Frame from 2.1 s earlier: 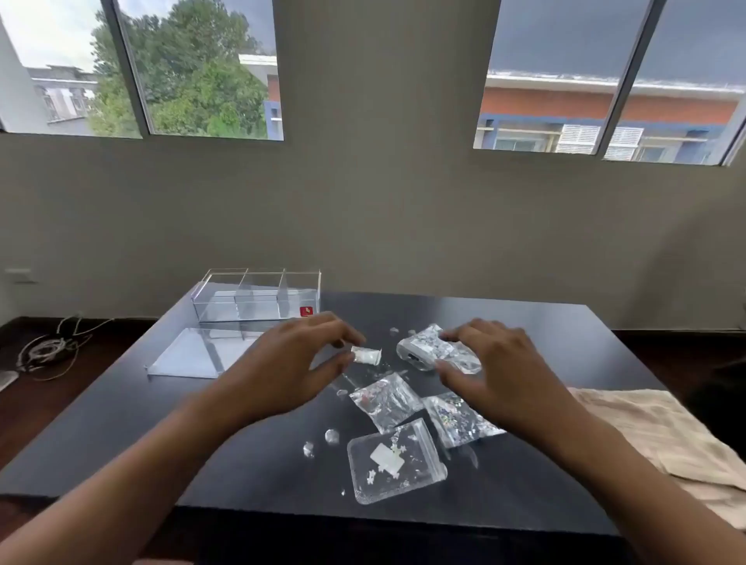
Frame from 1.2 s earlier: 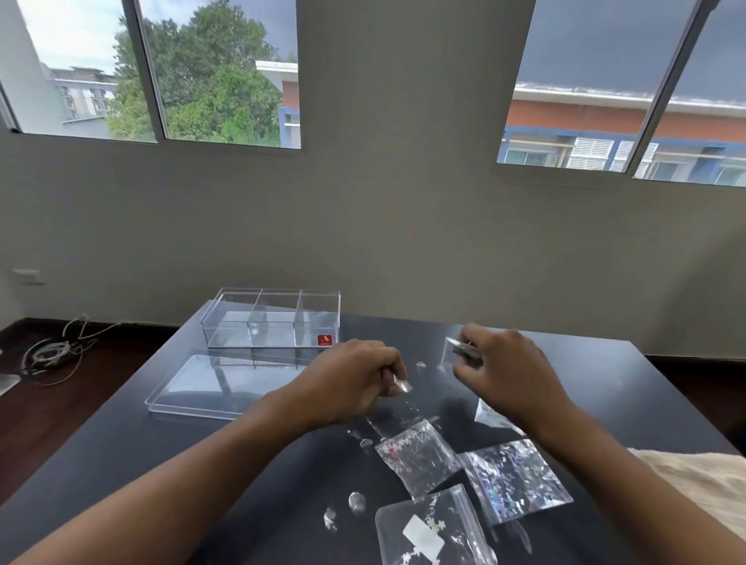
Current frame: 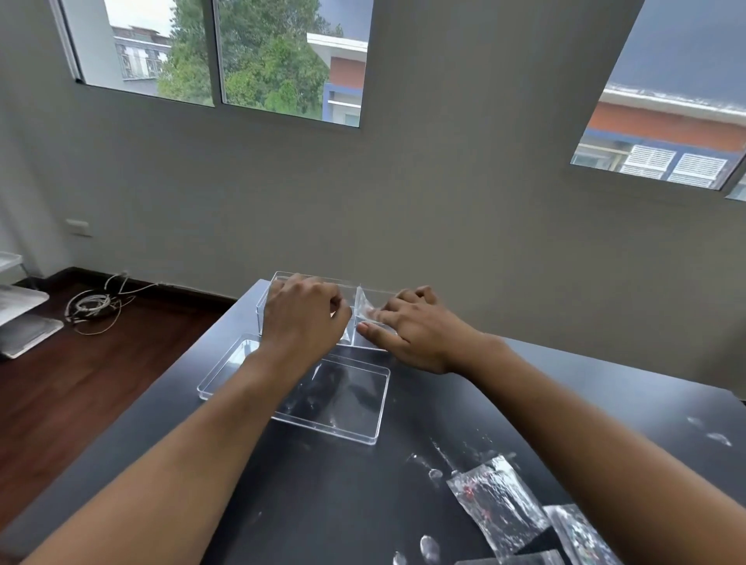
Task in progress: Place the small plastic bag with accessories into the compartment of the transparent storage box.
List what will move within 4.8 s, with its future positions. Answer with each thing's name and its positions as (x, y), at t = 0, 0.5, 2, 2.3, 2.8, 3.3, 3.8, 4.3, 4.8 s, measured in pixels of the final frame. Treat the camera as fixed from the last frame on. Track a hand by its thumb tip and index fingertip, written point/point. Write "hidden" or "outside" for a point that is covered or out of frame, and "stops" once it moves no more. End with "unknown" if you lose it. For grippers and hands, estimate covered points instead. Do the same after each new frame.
crinkled bag with red and silver pieces: (498, 503) (498, 503) (498, 503) (499, 505) (512, 480) (346, 277) (326, 304) (342, 289) (336, 292)
small whitish translucent bag: (592, 460) (592, 460) (592, 460) (596, 454) (581, 359) (465, 287) (374, 296) (379, 262) (395, 277)
left hand: (340, 300)/(337, 314) (340, 301)/(337, 316) (503, 490)/(499, 444) (506, 535)/(512, 466) (508, 480)/(487, 458) (344, 277)/(333, 273) (331, 305)/(319, 307) (351, 275)/(343, 276) (317, 275)/(323, 273)
right hand: (364, 326)/(370, 320) (380, 288)/(377, 291) (600, 462)/(588, 417) (604, 480)/(594, 455) (591, 379)/(595, 389) (472, 305)/(474, 307) (384, 304)/(391, 306) (385, 267)/(387, 276) (404, 290)/(400, 292)

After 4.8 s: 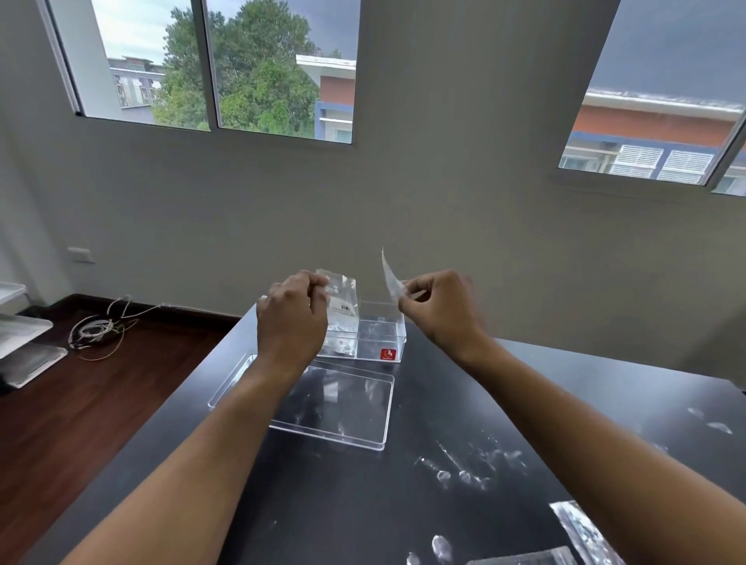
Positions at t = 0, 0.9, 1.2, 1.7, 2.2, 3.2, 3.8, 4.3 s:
crinkled bag with red and silver pieces: (338, 303) (345, 330) (345, 338) (346, 338) (347, 337) (332, 338) stops
small whitish translucent bag: (394, 285) (369, 295) (368, 315) (363, 318) (368, 333) (382, 345) stops
clear bag with white stars and label: (525, 558) (525, 558) (525, 558) (525, 558) (525, 558) outside (541, 517) (337, 274)
bag of iridescent glitter: (583, 534) (583, 534) (583, 534) (583, 534) (583, 534) (582, 513) (604, 510) (516, 327)
left hand: (319, 287)/(325, 285) (328, 312)/(338, 316) (331, 312)/(336, 324) (331, 312)/(339, 319) (332, 314)/(341, 317) outside/(593, 560) (565, 508)/(571, 484) (330, 265)/(320, 252)
right hand: (403, 297)/(400, 299) (379, 296)/(374, 292) (373, 322)/(387, 343) (353, 329)/(357, 307) (368, 316)/(390, 348) outside/(619, 498) (629, 546)/(647, 512) (508, 335)/(549, 329)

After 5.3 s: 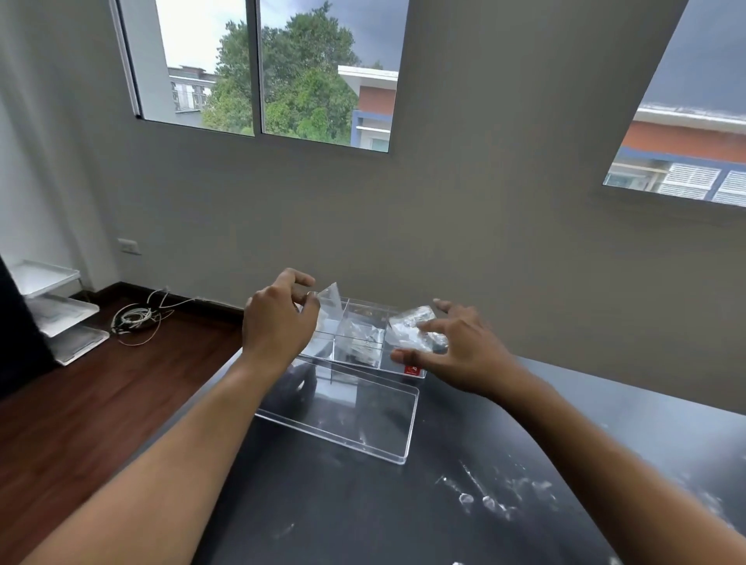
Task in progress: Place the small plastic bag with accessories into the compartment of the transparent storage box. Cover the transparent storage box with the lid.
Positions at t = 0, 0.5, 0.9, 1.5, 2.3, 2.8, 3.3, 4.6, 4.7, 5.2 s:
clear bag with white stars and label: (323, 315) (322, 313) (323, 320) (326, 333) (314, 345) stops
bag of iridescent glitter: (414, 330) (403, 336) (401, 338) (402, 344) (408, 351) (413, 357) stops
transparent box lid: (329, 405) (329, 405) (329, 405) (329, 405) (329, 405) (329, 405) (329, 405) (329, 405) (329, 405) (343, 415)
left hand: (315, 296)/(313, 287) (316, 290)/(314, 289) (313, 306)/(310, 308) (325, 308)/(316, 334) (431, 347)/(420, 355) (673, 501)/(668, 476) outside (583, 456)/(571, 443) (513, 441)/(503, 427) (349, 442)/(338, 436)
right hand: (396, 357)/(416, 331) (405, 323)/(398, 313) (395, 343)/(398, 364) (385, 328)/(408, 366) (598, 410)/(570, 396) outside outside (625, 480)/(609, 449) (570, 466)/(557, 436) (427, 469)/(414, 424)

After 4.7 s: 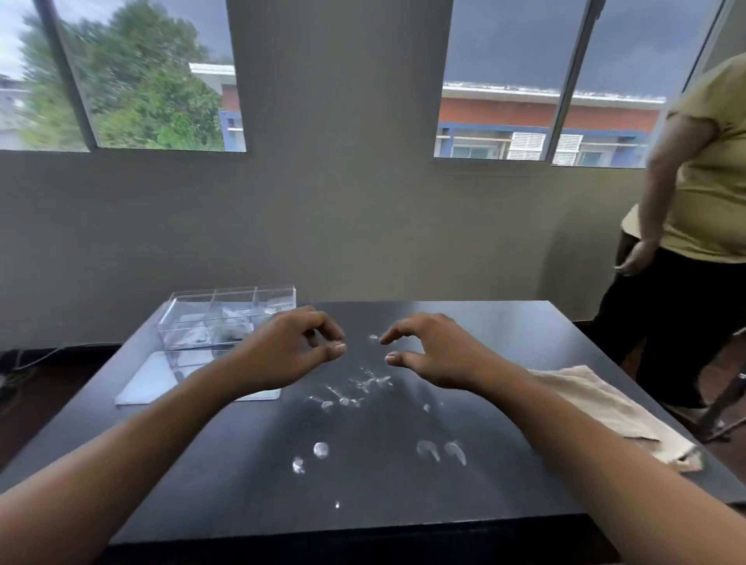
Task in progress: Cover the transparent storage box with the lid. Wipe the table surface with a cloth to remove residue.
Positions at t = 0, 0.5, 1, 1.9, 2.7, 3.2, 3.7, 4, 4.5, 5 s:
transparent box lid: (196, 375) (218, 375) (223, 282) (224, 304) (221, 303) (223, 304) stops
beige cloth with tag: (612, 414) (612, 414) (612, 414) (612, 414) (612, 414) (612, 414) (612, 414) (612, 414) (569, 423) (488, 363)
left hand: (345, 349)/(339, 343) (225, 393)/(215, 391) (185, 269)/(157, 248) (173, 298)/(178, 291) (180, 301)/(187, 293) (176, 303)/(183, 292) (201, 299)/(205, 286) (353, 320)/(353, 313) (551, 403)/(522, 378) (480, 343)/(475, 332)
right hand: (386, 354)/(380, 340) (289, 390)/(277, 363) (284, 291)/(284, 284) (250, 308)/(270, 289) (258, 326)/(256, 293) (251, 333)/(250, 298) (276, 294)/(270, 284) (410, 304)/(406, 308) (565, 398)/(558, 380) (510, 337)/(508, 337)

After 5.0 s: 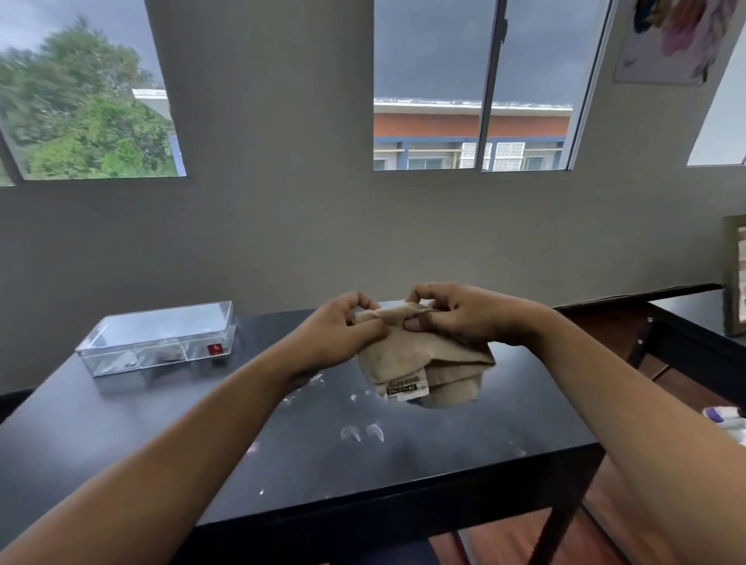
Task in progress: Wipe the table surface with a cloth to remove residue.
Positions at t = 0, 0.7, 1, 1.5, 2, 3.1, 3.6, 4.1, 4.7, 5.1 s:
beige cloth with tag: (424, 354) (368, 391) (335, 345) (327, 353) (340, 364) (320, 398) (329, 431) (368, 412) (333, 451) (351, 426)
left hand: (385, 329)/(381, 321) (219, 390)/(227, 387) (196, 406)/(214, 395) (203, 408)/(215, 381) (193, 406)/(205, 376) (191, 414)/(212, 389) (226, 409)/(245, 381) (289, 377)/(296, 353) (286, 382)/(294, 365) (274, 381)/(282, 374)
right hand: (404, 320)/(407, 321) (336, 416)/(324, 383) (292, 363)/(294, 341) (295, 374)/(288, 348) (307, 384)/(299, 355) (285, 417)/(271, 389) (306, 457)/(289, 420) (324, 430)/(315, 388) (286, 471)/(277, 424) (300, 441)/(297, 397)

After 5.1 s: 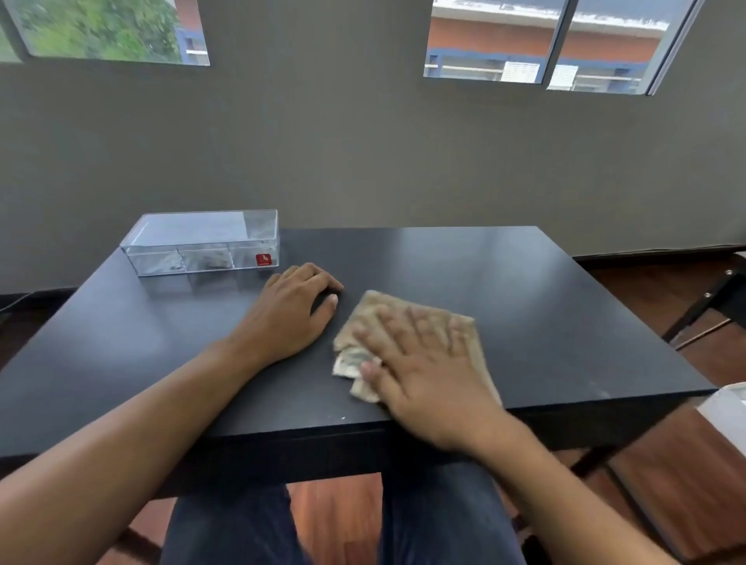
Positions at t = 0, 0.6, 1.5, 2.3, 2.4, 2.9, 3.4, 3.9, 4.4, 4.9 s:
beige cloth with tag: (414, 352) (514, 373) (455, 315) (396, 326) (404, 323) (335, 332) (307, 313) (450, 313) (350, 379) (479, 305)
left hand: (332, 298)/(337, 293) (407, 320)/(414, 308) (338, 304)/(349, 292) (272, 329)/(289, 303) (274, 327)/(289, 304) (220, 321)/(241, 307) (205, 328)/(226, 314) (230, 337)/(254, 319) (238, 337)/(260, 317) (300, 347)/(320, 315)
right hand: (369, 362)/(362, 316) (477, 383)/(463, 336) (422, 325)/(411, 289) (384, 347)/(362, 310) (392, 337)/(368, 304) (311, 345)/(292, 309) (262, 326)/(263, 293) (419, 310)/(413, 281) (307, 400)/(294, 348) (440, 301)/(441, 274)

